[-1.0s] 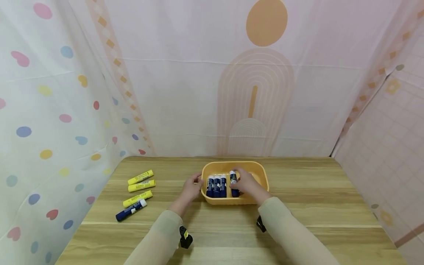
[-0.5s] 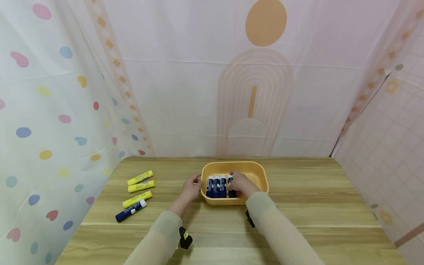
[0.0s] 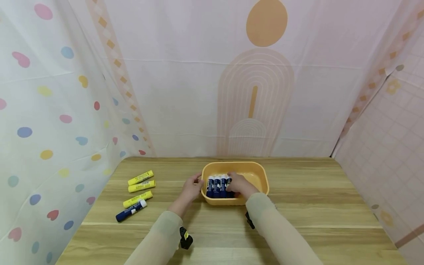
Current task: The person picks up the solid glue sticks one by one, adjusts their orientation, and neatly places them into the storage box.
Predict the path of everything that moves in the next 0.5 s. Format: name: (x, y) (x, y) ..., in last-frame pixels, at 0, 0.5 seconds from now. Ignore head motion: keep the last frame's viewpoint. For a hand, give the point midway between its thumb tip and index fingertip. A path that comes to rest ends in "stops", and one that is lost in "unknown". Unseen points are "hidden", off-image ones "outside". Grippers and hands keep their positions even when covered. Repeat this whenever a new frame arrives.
right hand: (218, 180) (233, 164)

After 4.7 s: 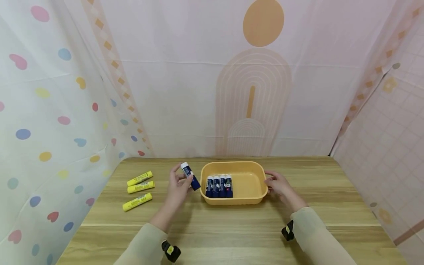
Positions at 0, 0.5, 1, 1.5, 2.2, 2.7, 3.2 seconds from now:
blue glue stick with white end: (190, 177) (209, 173) (231, 178) (238, 183) (237, 186) stops
left hand: (177, 169) (195, 166) (221, 170) (230, 177) (229, 179) (230, 181) (218, 173)

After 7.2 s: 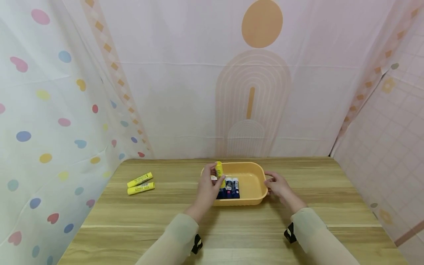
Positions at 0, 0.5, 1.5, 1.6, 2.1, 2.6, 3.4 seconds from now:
yellow glue stick: (221, 175) (238, 181) (243, 187) stops
left hand: (211, 169) (229, 175) (235, 181) (235, 183) (233, 179) (206, 173) (151, 190)

